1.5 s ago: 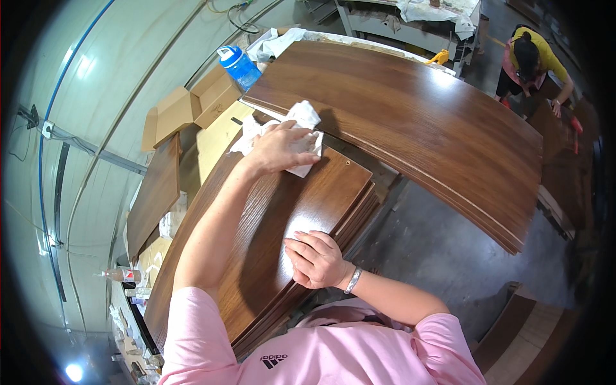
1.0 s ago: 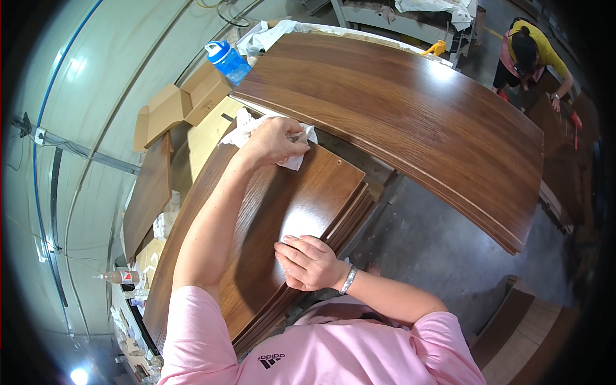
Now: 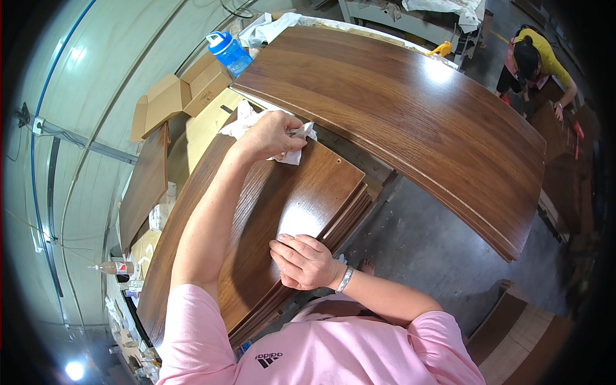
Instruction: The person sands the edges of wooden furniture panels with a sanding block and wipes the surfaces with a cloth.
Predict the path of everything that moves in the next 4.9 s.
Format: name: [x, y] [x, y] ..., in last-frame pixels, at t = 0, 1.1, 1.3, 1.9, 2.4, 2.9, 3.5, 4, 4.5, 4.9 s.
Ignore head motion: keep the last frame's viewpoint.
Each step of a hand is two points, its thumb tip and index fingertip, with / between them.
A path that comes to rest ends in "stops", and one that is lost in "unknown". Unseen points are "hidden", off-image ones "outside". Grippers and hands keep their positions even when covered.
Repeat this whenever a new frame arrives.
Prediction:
white cloth: [269, 130] [305, 154] [184, 159] [220, 143] [223, 140] [327, 168] [342, 166] [279, 119] [368, 190] [299, 164]
brown wooden panel: hidden [230, 224] [237, 233] [242, 227] [243, 224] [237, 219] [237, 225] [240, 228] [237, 222] [221, 245]
left hand: [302, 145]/[299, 137] [291, 187]/[305, 167] [189, 156]/[187, 146] [219, 141]/[217, 138] [227, 136]/[228, 138] [305, 196]/[323, 173] [334, 194]/[351, 174] [289, 139]/[298, 129] [350, 225]/[365, 213] [326, 220]/[323, 178]

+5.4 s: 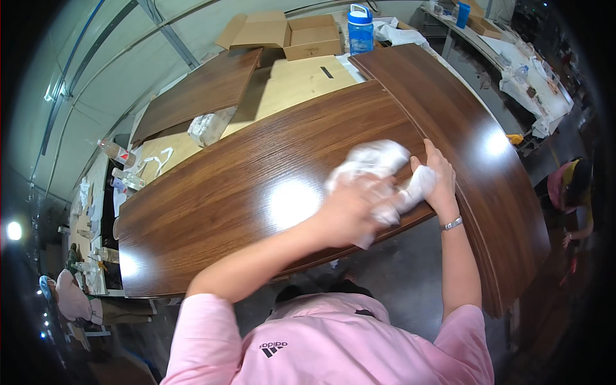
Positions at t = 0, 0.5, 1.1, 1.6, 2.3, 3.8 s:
white cloth: [380, 175] [416, 162] [191, 163] [327, 99] [184, 206] [106, 249]
brown wooden panel: [274, 193] [288, 188] [284, 191] [249, 206] [217, 222] [134, 191]
left hand: [362, 205]/[376, 180] [411, 201]/[425, 163] [199, 163]/[192, 150] [350, 116]/[344, 100] [211, 235]/[208, 218] [105, 252]/[97, 240]
right hand: [414, 160]/[429, 142] [428, 165]/[430, 153] [420, 167]/[433, 152] [423, 161]/[433, 147] [278, 229]/[269, 194] [209, 172]/[187, 151]

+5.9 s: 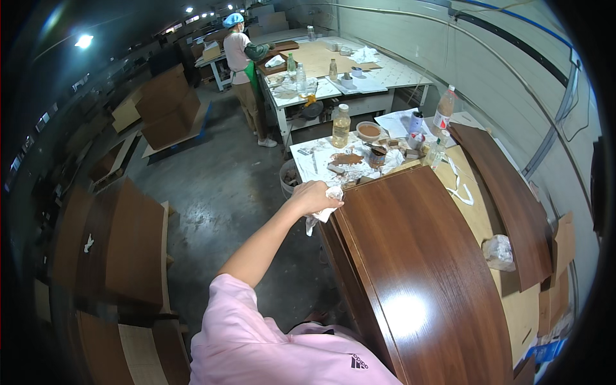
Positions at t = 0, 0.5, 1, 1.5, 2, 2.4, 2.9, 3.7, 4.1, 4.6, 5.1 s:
white cloth: [325, 205] [314, 198] [412, 262] [410, 228] [440, 220] [450, 218] [451, 215] [454, 216] [396, 168] [401, 226] [398, 221]
brown wooden panel: [438, 294] [433, 289] [424, 279] stops
wide sanding block: hidden hidden [373, 185] [373, 185] [371, 169] [375, 193] [423, 156] [305, 193] [360, 196] [466, 199] [487, 243]
left hand: [339, 205]/[326, 199] [327, 199]/[311, 191] [421, 237]/[418, 220] [341, 172]/[342, 172] [361, 179]/[371, 160] [353, 197]/[376, 187] [417, 165]/[427, 157] [287, 205]/[300, 187] [345, 199]/[366, 178] [381, 267]/[412, 259] [373, 263]/[405, 257]

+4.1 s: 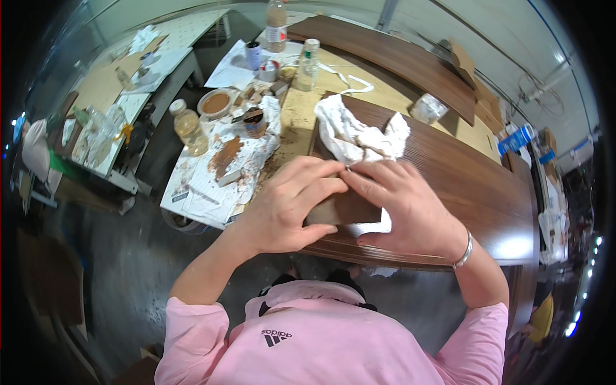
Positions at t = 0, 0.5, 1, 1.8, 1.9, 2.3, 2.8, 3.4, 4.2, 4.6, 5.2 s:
white cloth: [358, 135] [388, 182] [388, 182] [399, 177] [422, 169] [451, 158] [442, 155] [444, 155] [439, 153] [440, 150] [495, 184]
wide sanding block: [345, 204] [404, 99] [434, 119] [500, 165] [481, 145] [526, 189] [527, 192] [526, 262] [531, 270] [482, 268] [471, 214]
left hand: [327, 221]/[339, 181] [394, 226]/[409, 193] [393, 233]/[409, 200] [387, 218]/[402, 190] [413, 205]/[423, 178] [445, 184]/[451, 164] [437, 179]/[443, 160] [440, 173]/[446, 157] [440, 166]/[444, 152] [441, 164]/[445, 150] [483, 236]/[473, 200]
right hand: [369, 237]/[349, 174] [401, 110]/[412, 101] [424, 124]/[433, 117] [493, 163]/[499, 162] [479, 152]/[483, 145] [523, 189]/[528, 190] [525, 190]/[528, 195] [526, 260]/[528, 262] [528, 271]/[538, 270] [477, 285]/[495, 263] [486, 262]/[499, 233]

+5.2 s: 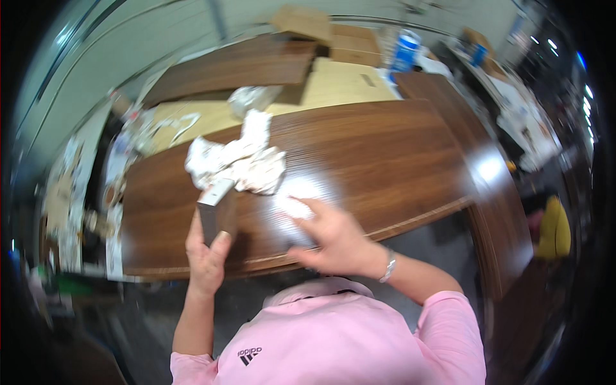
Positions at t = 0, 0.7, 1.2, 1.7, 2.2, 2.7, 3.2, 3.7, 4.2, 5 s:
white cloth: [238, 159] [222, 158] [230, 154] [207, 157] [208, 156] [208, 159] [204, 162] [207, 159] [206, 157] [125, 261]
wide sanding block: [218, 212] [138, 296] [120, 277] [129, 228] [133, 221] stops
narrow sanding block: hidden [123, 250] [123, 250] [123, 250] [129, 246] [118, 235] [127, 164] [120, 231] [108, 220] [94, 274]
left hand: [225, 235]/[211, 197] [161, 291]/[139, 286] [134, 275]/[116, 269] [145, 228]/[133, 219] [139, 249]/[134, 243] [137, 242]/[130, 227] [143, 163]/[140, 156] [134, 239]/[130, 226] [126, 222]/[121, 208] [105, 282]/[97, 271]
right hand: [294, 254]/[282, 213] [240, 182]/[223, 159] [254, 176]/[234, 155] [228, 182]/[214, 157] [228, 182]/[216, 158] [226, 184]/[216, 160] [223, 190]/[213, 165] [225, 184]/[214, 161] [222, 181]/[213, 158] [135, 279]/[128, 273]

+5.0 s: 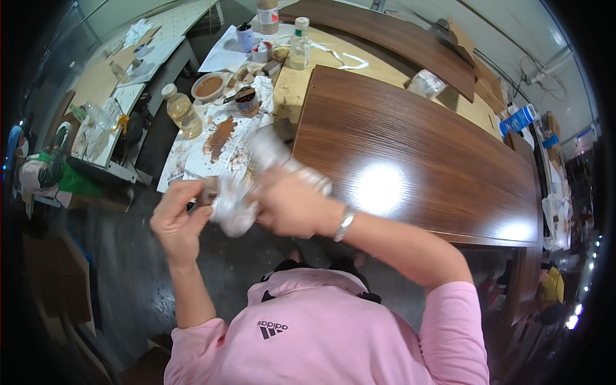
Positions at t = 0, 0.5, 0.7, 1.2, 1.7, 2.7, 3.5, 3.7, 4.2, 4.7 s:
white cloth: [262, 183] [328, 118] [328, 118] [349, 184] [326, 118] [227, 180] [419, 142] [444, 138] stops
narrow sanding block: [206, 192] [276, 152] [336, 154] [436, 163] [423, 123] [394, 82] [503, 143] [517, 154] [533, 168] [529, 163]
left hand: [214, 210]/[201, 184] [258, 151]/[271, 144] [313, 146]/[330, 147] [358, 230]/[380, 205] [312, 134]/[319, 122] [219, 183]/[220, 177] [429, 150]/[422, 136] [453, 155]/[454, 135] [454, 152]/[458, 135] [453, 147]/[456, 131]
right hand: [265, 216]/[250, 202] [328, 144]/[331, 118] [340, 163]/[321, 146] [437, 165]/[431, 158] [428, 121]/[421, 121] [392, 91]/[394, 94] [498, 145]/[498, 147] [512, 155]/[512, 156] [529, 165]/[528, 169] [523, 165]/[524, 166]

